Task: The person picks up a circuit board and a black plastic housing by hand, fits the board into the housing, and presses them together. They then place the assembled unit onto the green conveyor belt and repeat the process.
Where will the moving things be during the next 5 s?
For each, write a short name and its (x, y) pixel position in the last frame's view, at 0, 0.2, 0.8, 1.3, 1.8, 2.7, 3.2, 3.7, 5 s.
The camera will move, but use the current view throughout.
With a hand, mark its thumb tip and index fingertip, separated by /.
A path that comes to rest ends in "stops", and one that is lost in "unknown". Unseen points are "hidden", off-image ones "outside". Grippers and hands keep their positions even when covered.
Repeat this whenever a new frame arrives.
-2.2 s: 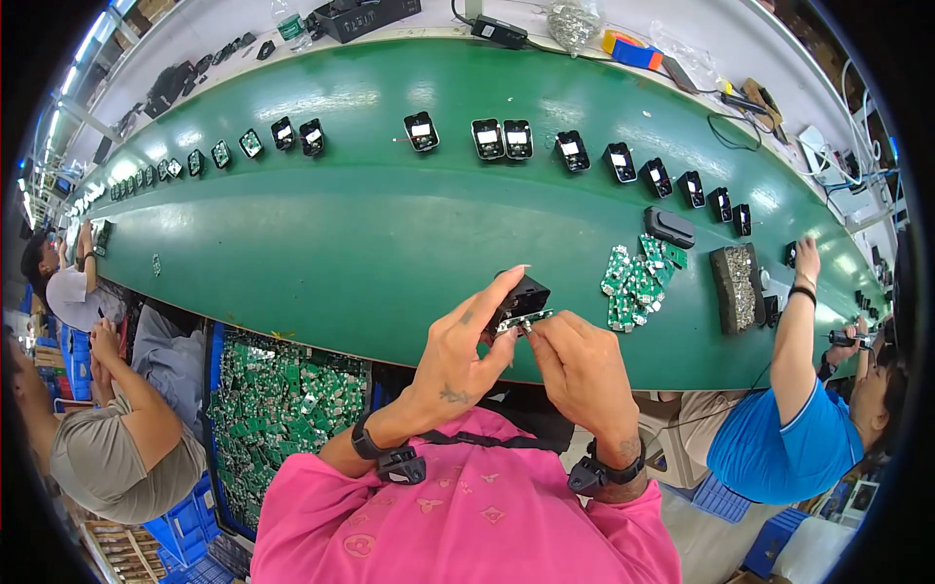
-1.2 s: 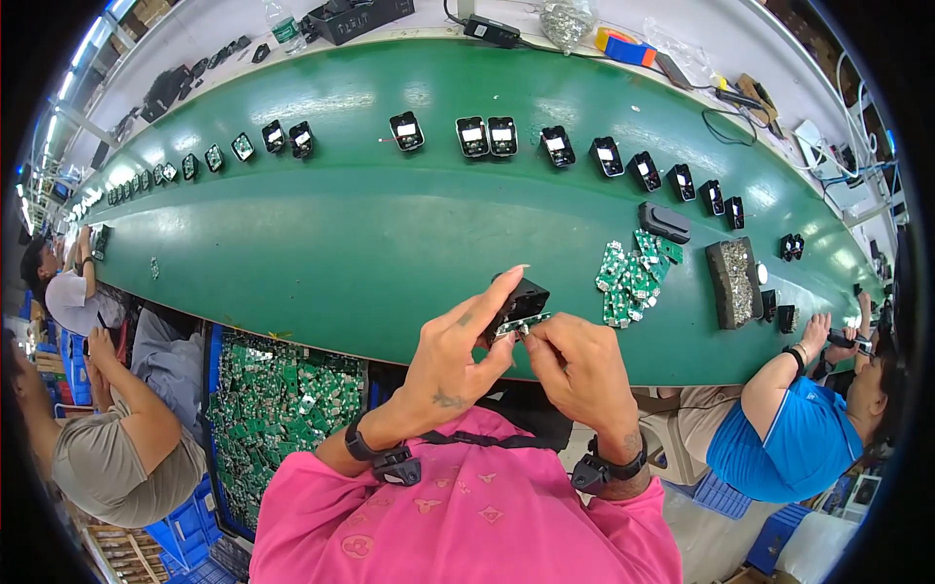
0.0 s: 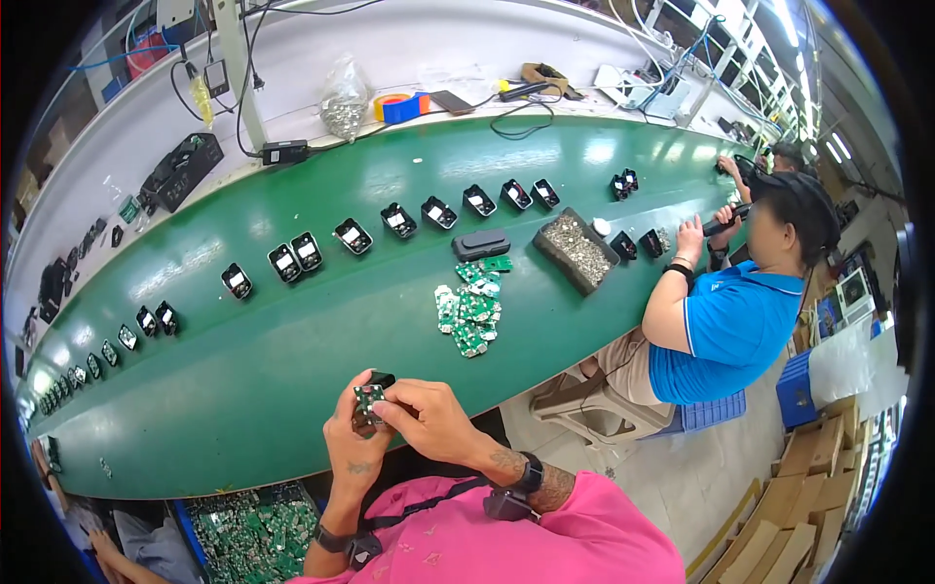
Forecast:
black plastic housing: (374, 394) (366, 391) (355, 384) (363, 390) (355, 391) (190, 306) stops
green circuit board: (370, 403) (371, 423) (360, 397) (363, 393) (353, 392) (189, 305) stops
black plastic housing: (237, 280) (237, 280) (237, 280) (237, 280) (237, 280) (237, 280) (283, 361) (353, 384) (372, 378)
green circuit board: hidden hidden hidden hidden hidden hidden hidden (454, 301) (411, 400)
left hand: (390, 415)/(366, 372) (375, 409)/(351, 368) (372, 405)/(359, 365) (369, 396)/(362, 365) (366, 393)/(359, 366) (197, 334)/(180, 323) (279, 365)/(272, 346) (349, 391)/(340, 361) (389, 386)/(369, 358)
right hand: (379, 406)/(384, 402) (378, 415)/(387, 424) (386, 394)/(396, 395) (387, 387)/(394, 377) (375, 380)/(367, 357) (235, 313)/(249, 288) (312, 386)/(308, 357) (453, 313)/(463, 300) (422, 390)/(424, 391)

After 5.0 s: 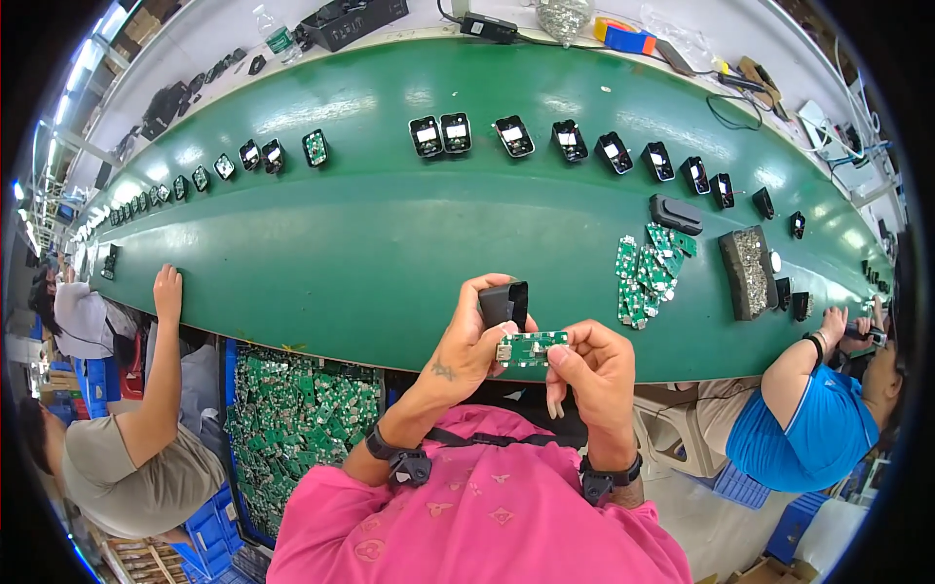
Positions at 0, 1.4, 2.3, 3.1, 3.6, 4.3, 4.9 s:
black plastic housing: (503, 307) (521, 374) (532, 346) (533, 331) (537, 341) (533, 339) (496, 338)
green circuit board: (532, 349) (514, 385) (533, 355) (532, 350) (532, 364) (533, 358) (514, 349)
left hand: (514, 322)/(502, 280) (514, 397)/(524, 329) (522, 366)/(528, 307) (518, 365)/(512, 285) (519, 377)/(518, 290) (520, 374)/(516, 303) (498, 372)/(502, 312)
right hand: (553, 346)/(553, 347) (520, 401)/(512, 393) (546, 358)/(552, 355) (547, 365)/(551, 366) (550, 377)/(557, 377) (537, 374)/(540, 375) (534, 349)/(539, 353)

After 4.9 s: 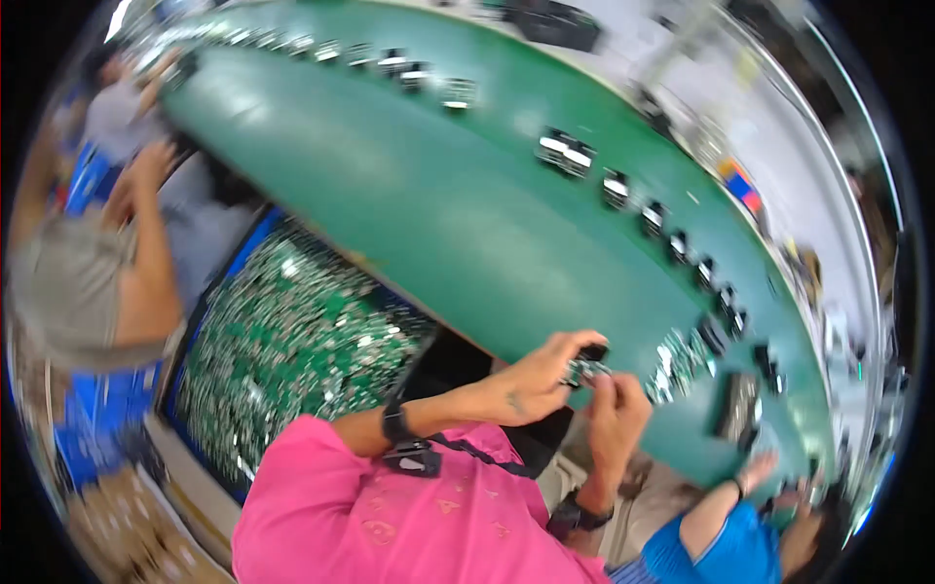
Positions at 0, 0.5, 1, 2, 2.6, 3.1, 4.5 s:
black plastic housing: (589, 356) (582, 362) (606, 370) (590, 359) (507, 130) (509, 103) (509, 103)
green circuit board: (587, 372) (595, 382) (599, 381) (592, 360) (508, 128) (511, 102) (511, 102)
black plastic housing: (554, 147) (554, 147) (554, 147) (554, 147) (554, 147) (544, 131) (606, 374)
left hand: (567, 385)/(601, 338) (573, 380)/(603, 342) (563, 380)/(605, 339) (574, 357)/(586, 332) (499, 130)/(503, 116) (527, 147)/(545, 104) (590, 402)/(610, 343)
right hand: (596, 380)/(595, 385) (599, 381)/(598, 390) (594, 373)/(593, 392) (591, 356)/(596, 337) (541, 280)/(555, 268) (652, 380)/(657, 377) (634, 396)/(634, 375)

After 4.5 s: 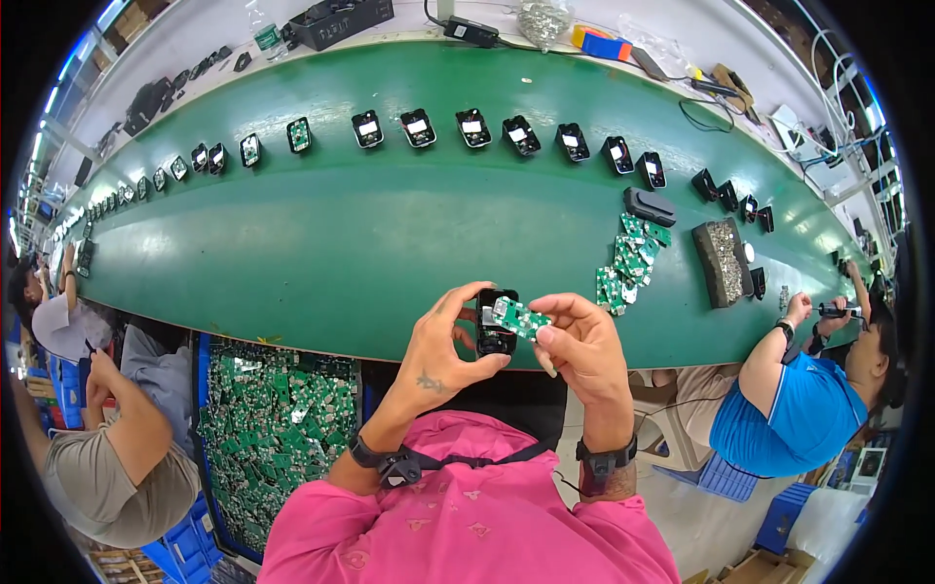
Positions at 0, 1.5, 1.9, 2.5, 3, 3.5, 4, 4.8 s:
black plastic housing: (497, 321) (525, 310) (531, 301) (539, 306) (545, 306) (562, 315) (579, 321) (574, 322)
green circuit board: (522, 318) (526, 324) (535, 323) (542, 329) (546, 319) (557, 330) (574, 350) (573, 327)
left hand: (503, 358)/(489, 286) (517, 333)/(513, 285) (518, 337)/(517, 284) (522, 342)/(537, 293) (527, 333)/(536, 283) (556, 345)/(561, 291) (549, 337)/(572, 296) (550, 326)/(551, 292)
right hand: (541, 327)/(535, 303) (532, 339)/(530, 339) (543, 339)/(550, 337) (548, 339)/(552, 340) (562, 327)/(564, 324) (571, 332)/(568, 335) (573, 331)/(582, 345) (574, 319)/(574, 290)

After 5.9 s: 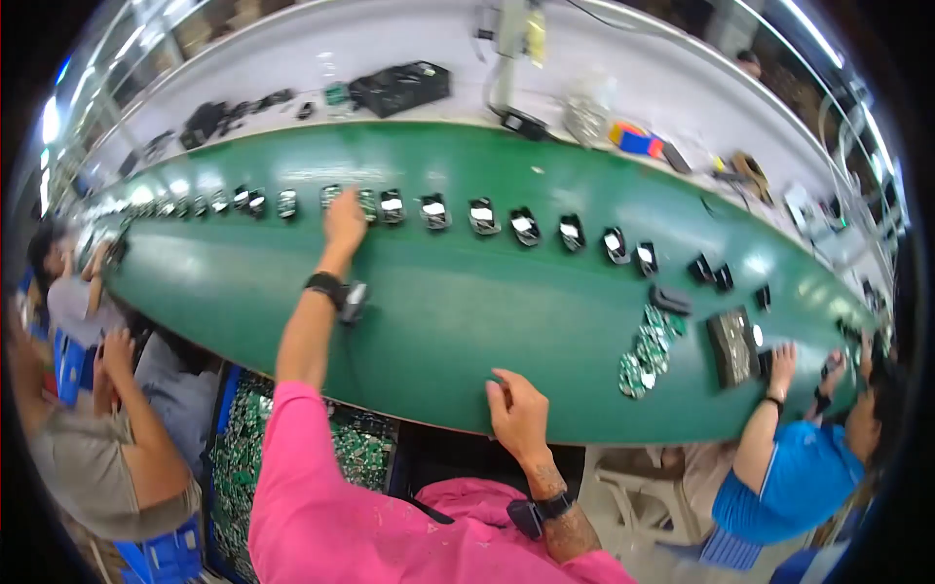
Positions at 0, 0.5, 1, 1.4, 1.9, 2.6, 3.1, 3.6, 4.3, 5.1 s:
black plastic housing: (392, 206) (420, 236) (534, 389) (543, 402) (564, 415) (564, 415) (574, 420) (588, 414) (579, 409) (553, 421)
green circuit board: hidden hidden hidden (601, 413) (582, 413) (575, 426) (574, 436) (595, 434) (578, 422) (570, 430)
green circuit board: hidden hidden (601, 392) (623, 388) stops
left hand: (356, 208)/(356, 185) (417, 259)/(411, 213) (528, 408)/(521, 356) (541, 426)/(533, 365) (551, 434)/(551, 379) (546, 423)/(551, 384) (550, 434)/(558, 394) (560, 429)/(561, 378) (563, 423)/(570, 379) (566, 422)/(573, 374)
right hand: (489, 385)/(495, 373) (636, 391)/(649, 392) (597, 401)/(616, 392) (606, 405)/(614, 396) (581, 405)/(582, 400) (571, 418)/(578, 409) (565, 434)/(565, 425) (582, 433)/(584, 431) (583, 420)/(585, 419) (599, 403)/(595, 406)

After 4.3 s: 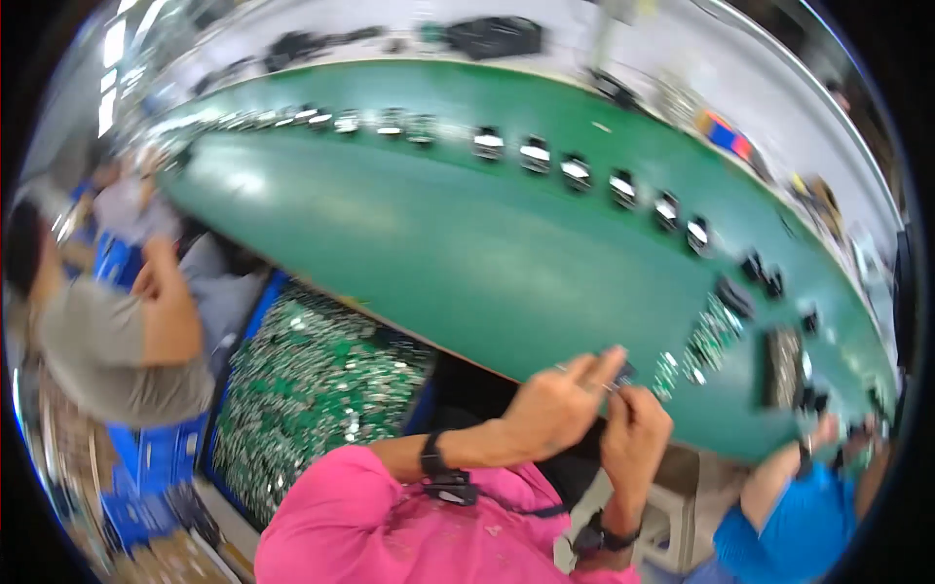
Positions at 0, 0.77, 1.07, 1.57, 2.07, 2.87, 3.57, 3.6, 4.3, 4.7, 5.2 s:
black plastic housing: (619, 372) (588, 380) (600, 385) (618, 387) (611, 382) (611, 377) (416, 144) (423, 138) (445, 131) stops
green circuit board: (617, 385) (605, 394) (585, 411) (618, 394) (616, 386) (616, 377) (413, 141) (421, 136) (442, 134) (456, 134) (456, 134)
black plastic housing: (488, 143) (488, 143) (488, 143) (488, 143) (488, 143) (488, 143) (488, 143) (488, 143) (490, 147) (595, 347) (583, 365)
left hand: (595, 393)/(614, 345) (598, 394)/(619, 340) (591, 395)/(618, 354) (581, 403)/(612, 357) (591, 389)/(605, 357) (586, 384)/(604, 354) (407, 148)/(412, 133) (413, 144)/(417, 129) (481, 175)/(485, 135) (566, 375)/(597, 297) (568, 392)/(585, 335)
right hand: (616, 396)/(618, 397) (637, 383)/(632, 387) (599, 403)/(601, 419) (605, 388)/(613, 405) (610, 379)/(610, 380) (608, 378)/(614, 357) (526, 337)/(538, 320) (529, 337)/(540, 324) (664, 394)/(683, 395) (586, 366)/(601, 355) (653, 379)/(669, 363)

